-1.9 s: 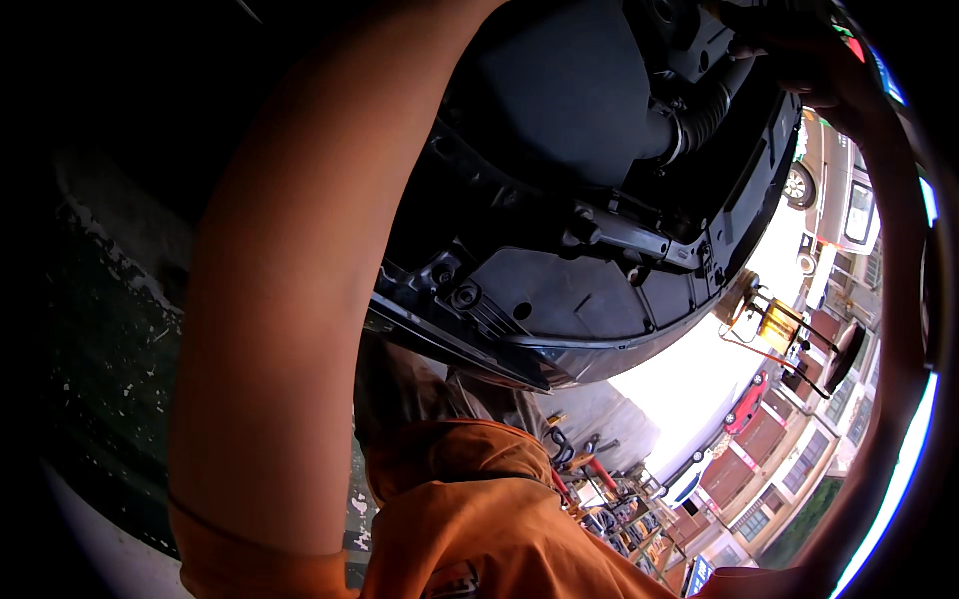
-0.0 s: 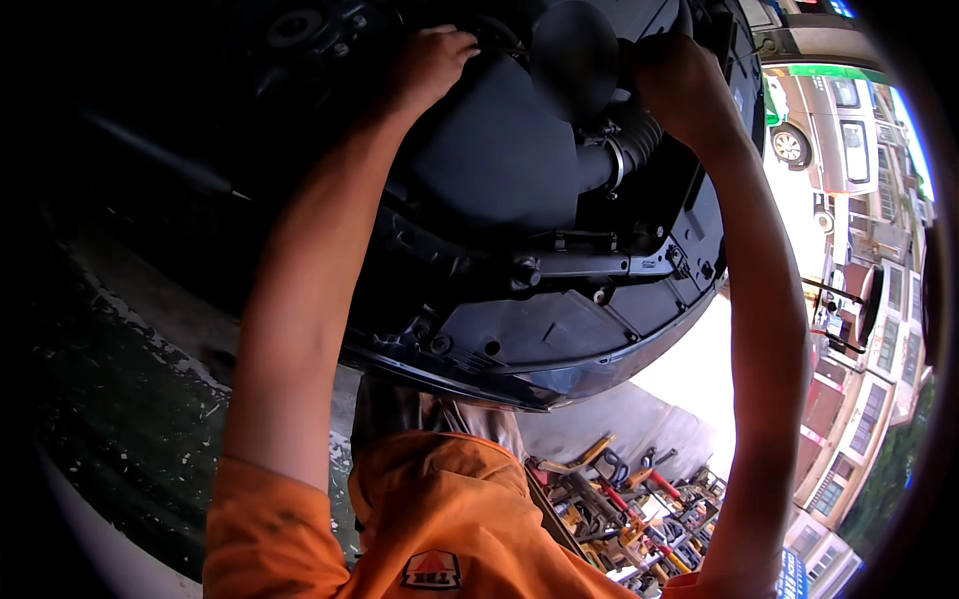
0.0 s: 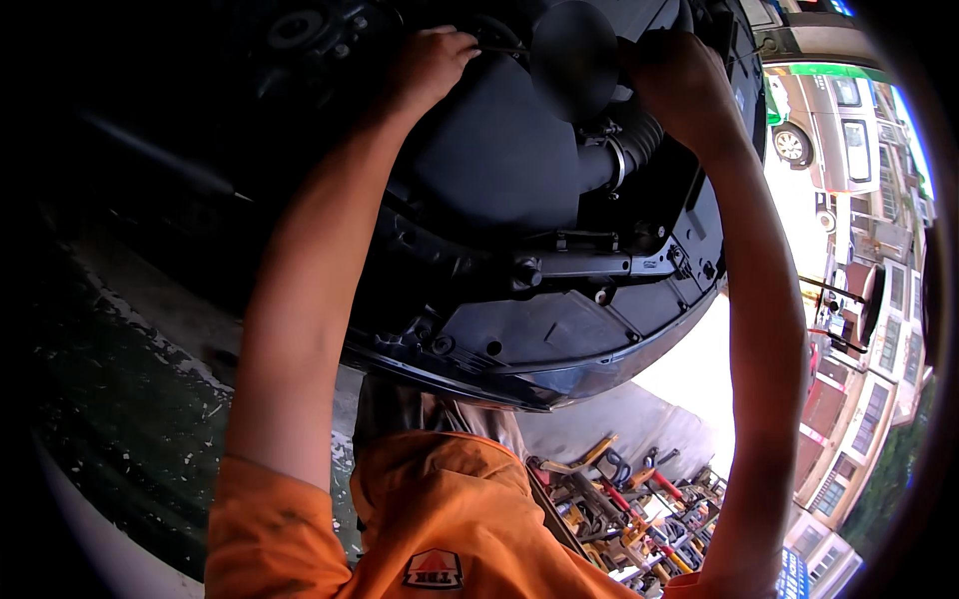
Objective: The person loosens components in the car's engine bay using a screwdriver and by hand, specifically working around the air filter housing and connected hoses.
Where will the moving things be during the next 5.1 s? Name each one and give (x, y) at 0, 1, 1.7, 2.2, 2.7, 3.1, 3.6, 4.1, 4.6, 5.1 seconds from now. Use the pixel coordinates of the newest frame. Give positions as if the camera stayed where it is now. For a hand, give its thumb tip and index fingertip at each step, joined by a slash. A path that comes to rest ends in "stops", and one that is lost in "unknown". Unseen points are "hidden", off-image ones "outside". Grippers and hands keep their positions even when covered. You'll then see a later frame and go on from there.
screwdriver with dark green and yellow handle: hidden (563, 31) (568, 31) (552, 12) (593, 67) (626, 124) (662, 206) (541, 242) (537, 243) (530, 244)
left hand: (478, 48)/(474, 37) (471, 51)/(466, 40) (468, 51)/(462, 38) (427, 50)/(438, 35) (431, 46)/(422, 32) (421, 49)/(411, 40) (444, 50)/(439, 39) (458, 50)/(449, 42) (462, 52)/(455, 43) (462, 51)/(457, 41)
right hand: (628, 61)/(632, 50) (609, 32)/(600, 7) (601, 52)/(593, 38) (577, 37)/(581, 12) (550, 29)/(548, 4) (514, 34)/(515, 18) (672, 215)/(677, 206) (551, 245)/(555, 239) (550, 249)/(555, 243) (541, 284)/(548, 265)

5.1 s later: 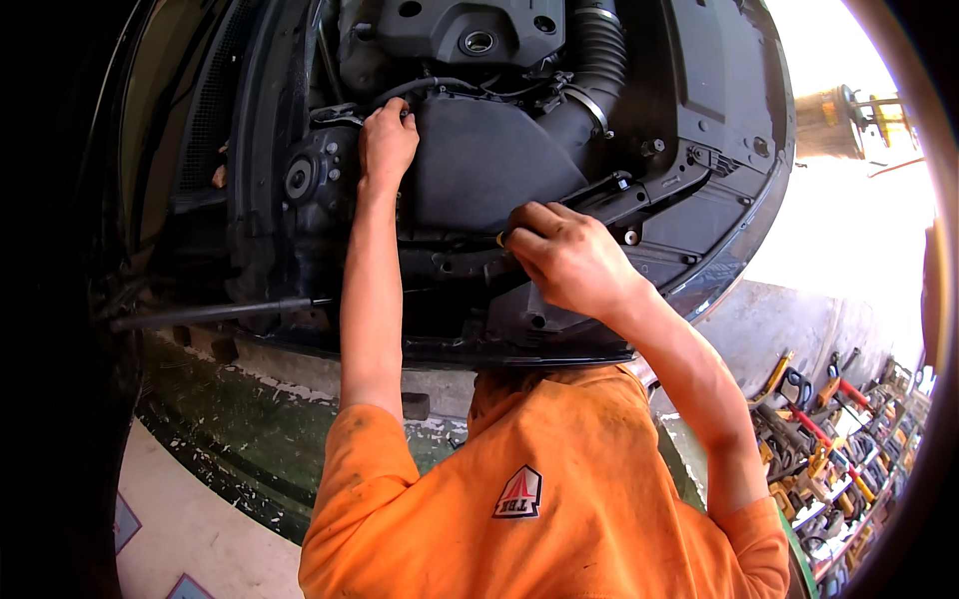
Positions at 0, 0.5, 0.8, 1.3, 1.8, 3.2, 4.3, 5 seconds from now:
screwdriver with dark green and yellow handle: (503, 240) (499, 255) (521, 278) (521, 272) (511, 273) stops
left hand: (410, 112)/(403, 105) (493, 267)/(500, 229) (517, 292)/(517, 256) (526, 305)/(514, 249) (506, 282)/(508, 256) (508, 277)/(509, 256) (503, 273)/(503, 250) (502, 269)/(498, 241)
right hand: (532, 263)/(524, 248) (523, 274)/(511, 244) (524, 290)/(526, 256) (515, 295)/(544, 300) (510, 297)/(519, 273) (520, 308)/(521, 267) (547, 322)/(529, 284) (529, 309)/(532, 275)

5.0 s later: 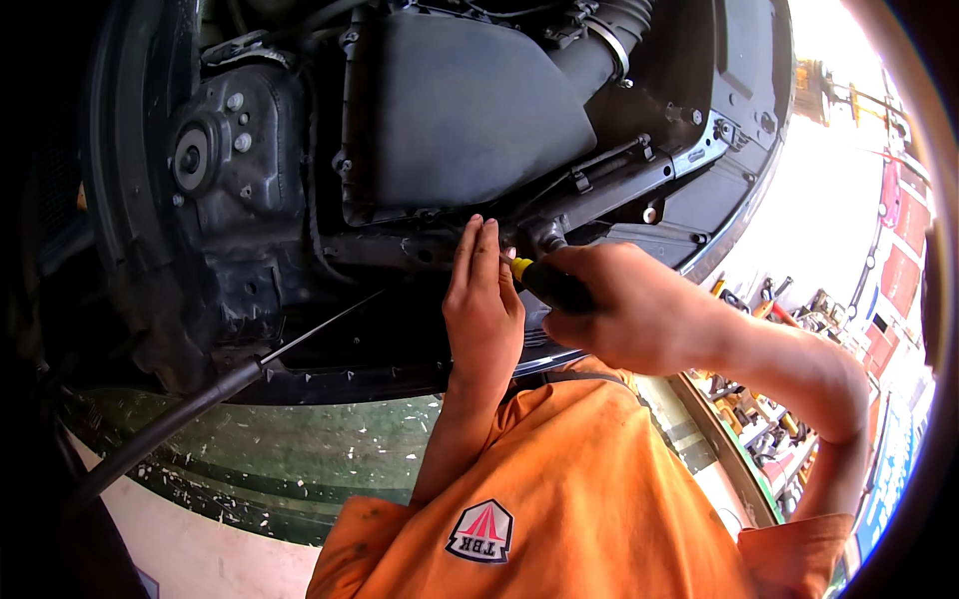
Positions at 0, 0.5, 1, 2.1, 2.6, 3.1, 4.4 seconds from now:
screwdriver with dark green and yellow handle: (520, 270) (499, 272) (498, 271) (516, 285) (513, 294) hidden hidden
left hand: (498, 256)/(490, 220) (474, 257)/(479, 222) (385, 241)/(390, 209) (413, 207)/(410, 196) (402, 203)/(405, 192) (396, 198)/(398, 189) (408, 227)/(396, 219)
right hand: (565, 334)/(550, 275) (551, 336)/(540, 295) (539, 296)/(546, 269) (528, 285)/(528, 258) (526, 296)/(529, 273) (530, 284)/(507, 253) (469, 295)/(453, 253)

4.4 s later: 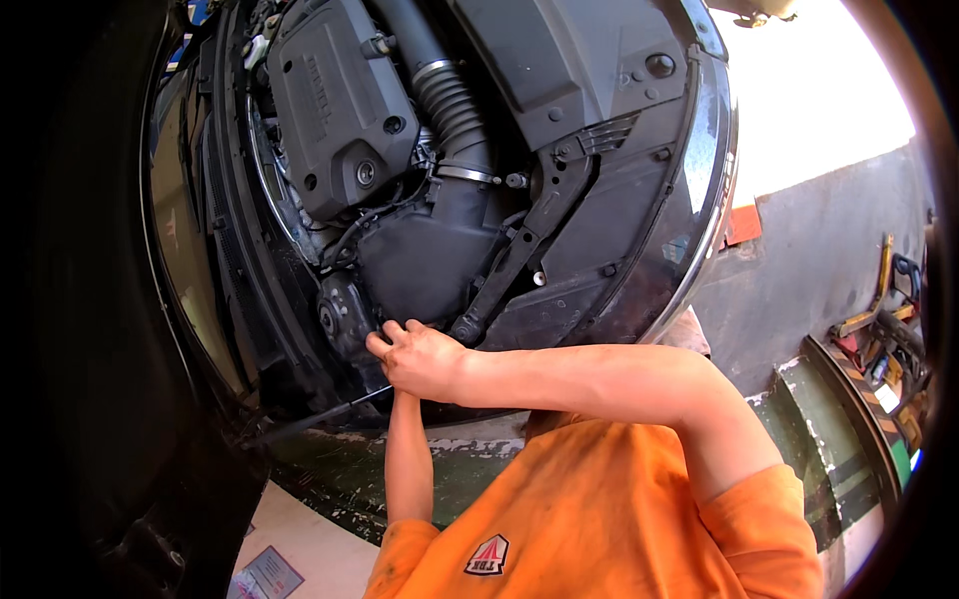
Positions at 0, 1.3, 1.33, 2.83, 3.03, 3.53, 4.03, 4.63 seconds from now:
screwdriver with dark green and yellow handle: hidden (484, 271) (492, 267) (479, 260) (485, 260) (495, 264) (511, 270) (512, 265)
left hand: (426, 332)/(422, 329) (454, 319)/(449, 324) (453, 319)/(449, 325) (449, 324)/(446, 334) (448, 323)/(445, 333) (439, 326)/(439, 336) (430, 331)/(425, 325) (429, 329)/(424, 320)
right hand: (404, 365)/(395, 347) (509, 269)/(496, 254) (520, 266)/(506, 251) (482, 246)/(489, 236) (483, 244)/(500, 239) (499, 270)/(513, 265) (531, 258)/(510, 254) (530, 264)/(512, 256)

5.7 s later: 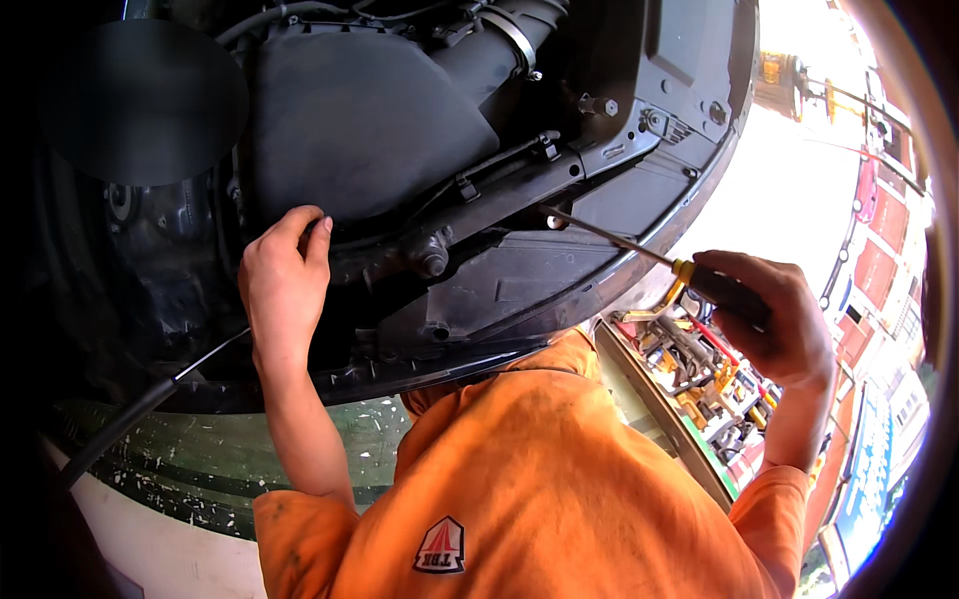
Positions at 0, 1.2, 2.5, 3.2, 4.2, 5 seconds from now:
screwdriver with dark green and yellow handle: (683, 271) (524, 223) (521, 220) (521, 222) hidden (581, 245)
left hand: (324, 219)/(313, 212) (335, 222)/(324, 221) (335, 223)/(327, 221) (486, 250)/(489, 220) (547, 227)/(541, 224) (542, 231)/(537, 225)
right hand: (727, 311)/(707, 260) (561, 247)/(551, 216) (551, 253)/(535, 221) (546, 234)/(559, 220) (592, 264)/(595, 243) (585, 287)/(575, 266)

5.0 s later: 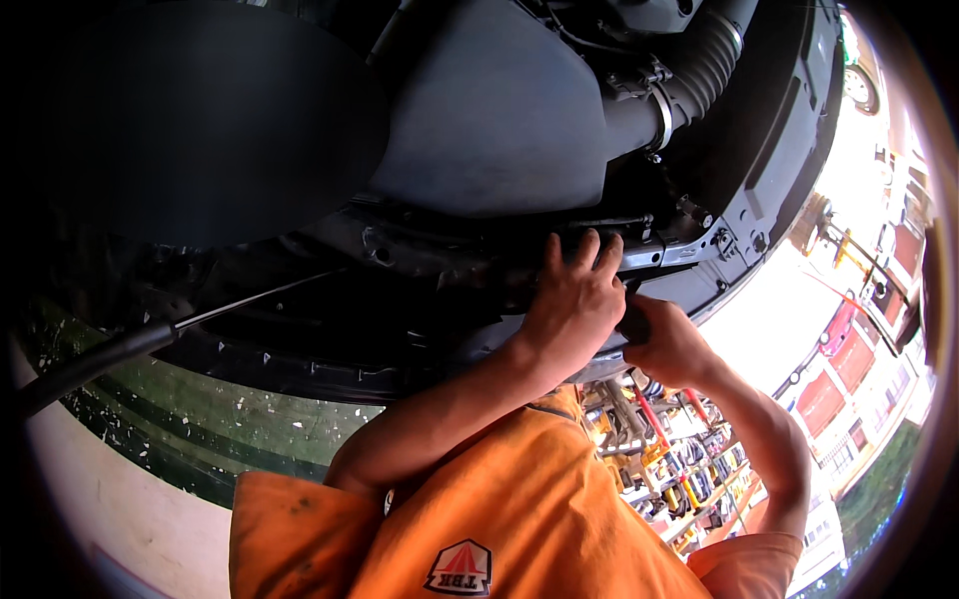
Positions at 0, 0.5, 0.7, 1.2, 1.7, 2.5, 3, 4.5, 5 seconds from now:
left hand: (605, 294)/(600, 286) (606, 296)/(601, 291) (604, 297)/(600, 289) (606, 294)/(602, 286) (608, 296)/(604, 286) (595, 308)/(604, 286) (594, 306)/(609, 280) (608, 306)/(619, 277) (603, 303)/(618, 277)
right hand: (620, 355)/(616, 333) (625, 348)/(624, 317) (617, 347)/(625, 317) (613, 362)/(623, 338) (616, 346)/(626, 311) (617, 339)/(629, 310) (621, 329)/(632, 310) (637, 320)/(642, 302) (632, 323)/(640, 302)

